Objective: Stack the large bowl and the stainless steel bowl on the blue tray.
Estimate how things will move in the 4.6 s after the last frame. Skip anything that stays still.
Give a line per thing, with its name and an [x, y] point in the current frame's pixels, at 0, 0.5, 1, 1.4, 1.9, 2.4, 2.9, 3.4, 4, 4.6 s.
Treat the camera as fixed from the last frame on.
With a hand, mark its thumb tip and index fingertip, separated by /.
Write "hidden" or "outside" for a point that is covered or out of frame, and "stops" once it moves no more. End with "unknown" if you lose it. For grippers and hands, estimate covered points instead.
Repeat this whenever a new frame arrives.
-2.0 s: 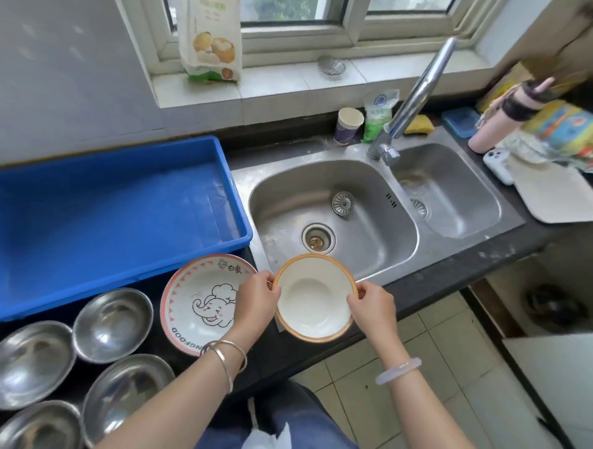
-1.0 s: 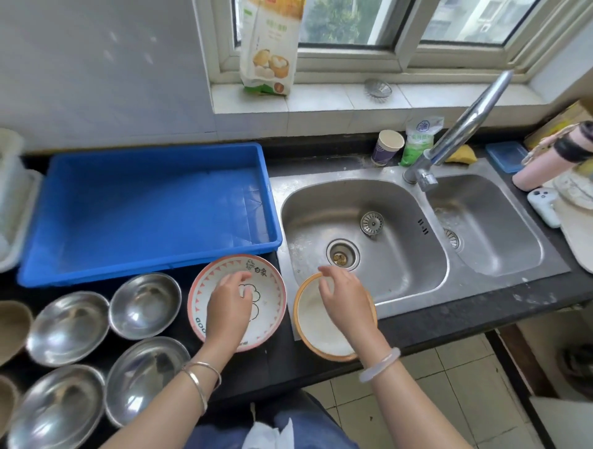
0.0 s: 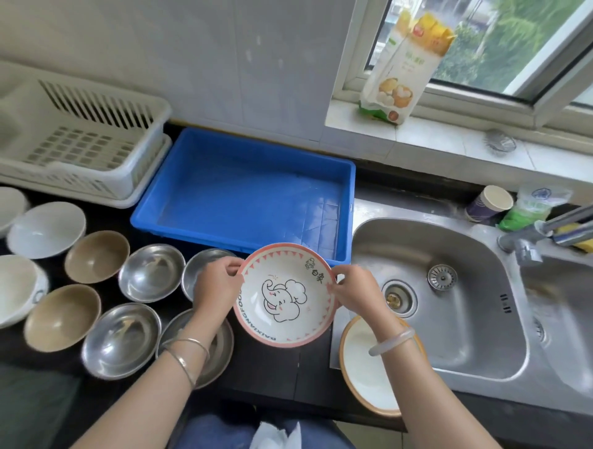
orange-rimmed cream bowl: [378, 366] [378, 366] [378, 366] [378, 366] [378, 366] [378, 366] [378, 366] [378, 366] [376, 355] [289, 248]
large pink-rimmed elephant bowl: [284, 295] [252, 211] [219, 192] [214, 192] [206, 175] [204, 163] [206, 175] stops
left hand: [245, 270]/[248, 265] [210, 207]/[215, 204] [185, 190]/[191, 189] [186, 202]/[191, 197] [182, 188]/[188, 191] [184, 181]/[189, 178] [191, 195]/[190, 184] [303, 278]/[308, 275] [348, 338]/[354, 321] [252, 231]/[263, 229]
right hand: [333, 283]/[323, 285] [299, 219]/[294, 210] [260, 204]/[260, 199] [250, 204]/[246, 204] [237, 191]/[235, 189] [228, 182]/[234, 180] [239, 188]/[241, 185] [360, 291]/[353, 281] [421, 378]/[418, 354] [326, 259]/[328, 244]

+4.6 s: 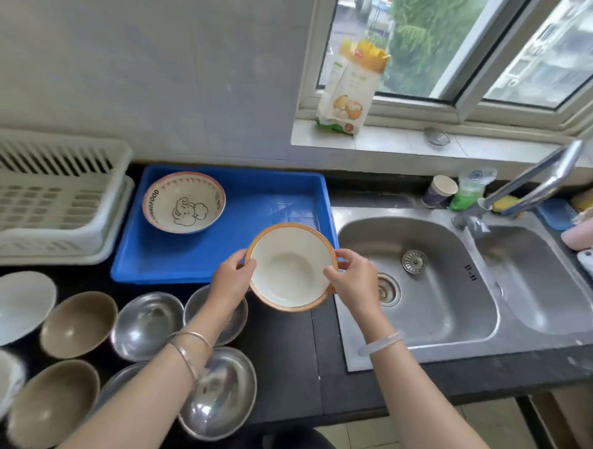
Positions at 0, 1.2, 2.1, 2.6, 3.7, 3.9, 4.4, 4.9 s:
orange-rimmed cream bowl: [290, 267] [181, 198] stops
stainless steel bowl: [217, 314] [217, 314] [217, 314] [215, 312] [234, 331] [236, 331] [234, 330] [234, 257]
stainless steel bowl: [217, 393] [217, 393] [217, 393] [217, 393] [231, 339] [233, 337] [236, 335] [235, 263]
left hand: [252, 259]/[260, 255] [154, 207]/[153, 199] [175, 291]/[175, 285] [191, 363]/[203, 351] [199, 329]/[202, 322] [201, 337]/[199, 327] [205, 335]/[201, 325] [202, 255]/[201, 251]
right hand: [328, 270]/[325, 255] [217, 196]/[212, 197] [230, 237]/[222, 237] [242, 307]/[238, 308] [261, 317]/[259, 318] [259, 315]/[260, 312] [255, 315]/[255, 312] [258, 245]/[258, 246]

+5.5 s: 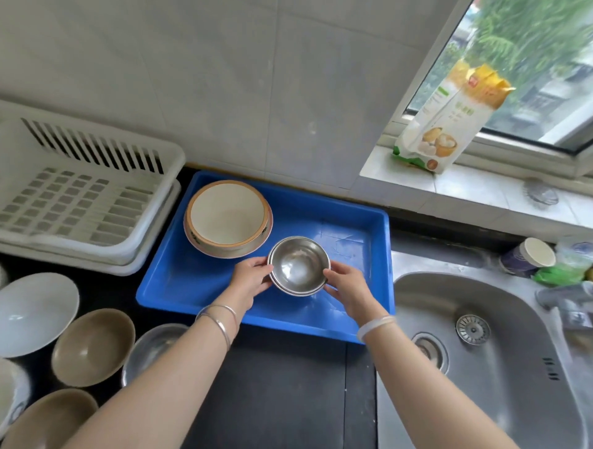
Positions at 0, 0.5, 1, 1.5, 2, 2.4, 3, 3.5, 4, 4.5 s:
stainless steel bowl: [299, 265] [301, 251] [301, 223] stops
stainless steel bowl: [298, 270] [300, 257] [301, 229] stops
stainless steel bowl: [156, 355] [156, 355] [156, 355] [156, 355] [156, 355] [168, 360] [197, 359] [213, 375] [208, 388] [219, 349]
stainless steel bowl: outside outside outside outside outside outside outside [190, 433] [198, 422] [209, 389]
left hand: [271, 268]/[271, 260] [275, 257]/[277, 256] [283, 237]/[287, 236] [284, 242]/[282, 242] [223, 321]/[226, 314] [127, 430]/[128, 400] [128, 410]/[140, 394] [168, 393]/[171, 385] [166, 394]/[171, 384] [174, 348]/[181, 349]
right hand: [324, 273]/[317, 263] [323, 264]/[323, 255] [320, 239]/[321, 233] [322, 240]/[319, 238] [274, 312]/[263, 318] [201, 363]/[208, 348] [230, 358]/[220, 359] [252, 359]/[245, 369] [239, 369]/[243, 361] [256, 330]/[249, 329]

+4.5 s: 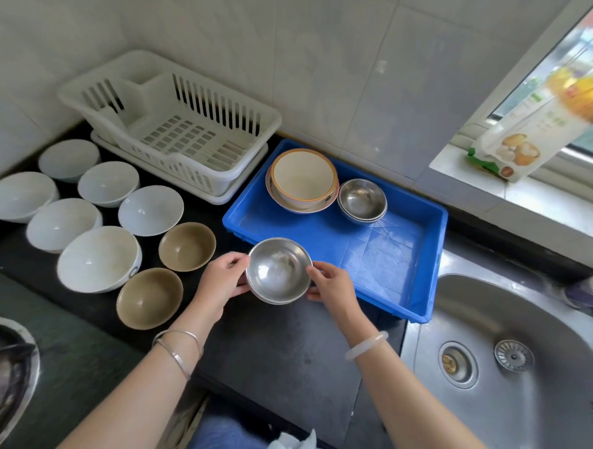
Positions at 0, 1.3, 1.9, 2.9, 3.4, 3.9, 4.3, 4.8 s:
stainless steel bowl: [279, 269] [366, 194] stops
stainless steel bowl: [278, 275] [369, 192] [369, 193] hidden hidden hidden hidden hidden
small brown bowl: [187, 246] [187, 246] [187, 246] [187, 246] [194, 239] [171, 294] [181, 289] [245, 237]
small brown bowl: [149, 298] [149, 298] [149, 298] [149, 298] [170, 296] [186, 302] [193, 296] [250, 245]
left hand: [247, 256]/[253, 258] [350, 195]/[349, 187] [351, 204]/[348, 190] [149, 318]/[141, 293] [136, 318]/[126, 296] [136, 302]/[146, 293] [151, 295]/[159, 284] [217, 230]/[223, 228]
right hand: [309, 266]/[304, 265] [390, 203]/[381, 204] [390, 208]/[389, 206] [217, 257]/[224, 248] [219, 248]/[219, 236] [200, 283]/[199, 279] [205, 281]/[209, 272] [276, 239]/[270, 234]

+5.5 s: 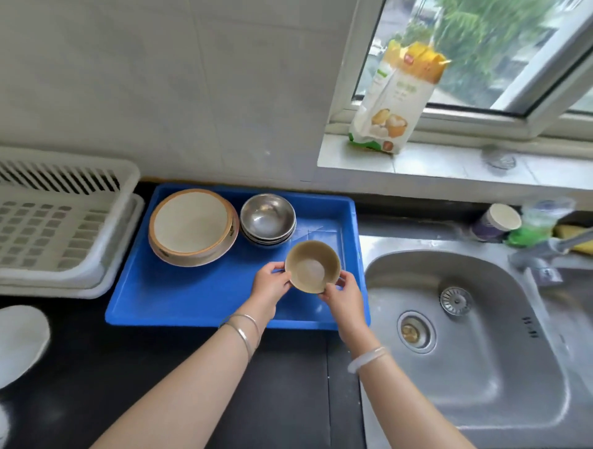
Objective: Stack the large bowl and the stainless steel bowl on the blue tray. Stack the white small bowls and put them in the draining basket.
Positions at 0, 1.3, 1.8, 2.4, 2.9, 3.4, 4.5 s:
small brown bowl: [312, 266] [319, 225] [327, 214] stops
small brown bowl: [312, 271] [320, 226] [319, 228] hidden hidden hidden hidden
small white bowl: [19, 344] [19, 344] [19, 344] [19, 344] [18, 340] outside outside
left hand: [291, 273]/[289, 265] [307, 239]/[308, 230] [264, 269]/[267, 264] outside outside outside outside
right hand: [328, 285]/[331, 272] [332, 240]/[333, 233] [309, 271]/[296, 269] [65, 344]/[74, 344] [46, 342]/[41, 341] outside outside

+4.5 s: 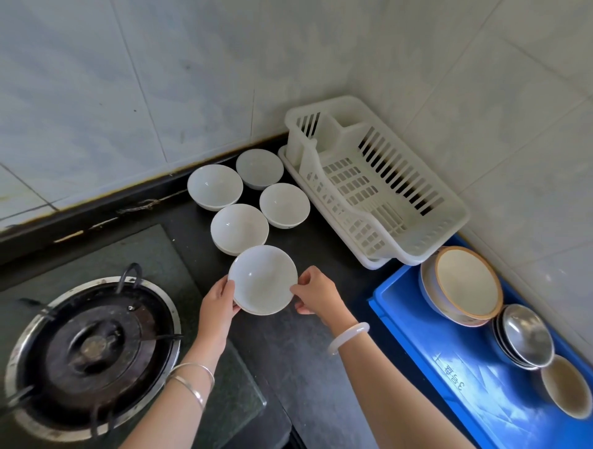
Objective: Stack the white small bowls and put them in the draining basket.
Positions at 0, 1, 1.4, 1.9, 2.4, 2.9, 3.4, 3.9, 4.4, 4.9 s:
small white bowl: [263, 279] [369, 155] [364, 161] [358, 159] stops
white bowl with printed side: [262, 286] [365, 172] [361, 175] [355, 173] stops
small white bowl: [284, 205] [284, 205] [284, 205] [284, 205] [284, 205] [284, 205] [285, 205] [273, 198] [242, 223] [242, 228]
left hand: [232, 281]/[234, 271] [344, 146]/[341, 144] [344, 157]/[347, 152] [339, 156]/[341, 151] [341, 154]/[345, 155] [301, 183]/[302, 176] [226, 245]/[209, 222] [221, 245]/[212, 225] [210, 231]/[214, 223] [218, 236]/[214, 223]
right hand: [294, 287]/[295, 281] [396, 170]/[391, 164] [384, 173]/[381, 171] [378, 170]/[375, 167] [386, 167]/[376, 169] [338, 185]/[327, 184] [297, 222]/[299, 218] [295, 211]/[292, 202] [269, 223]/[266, 226] [262, 231]/[262, 221]

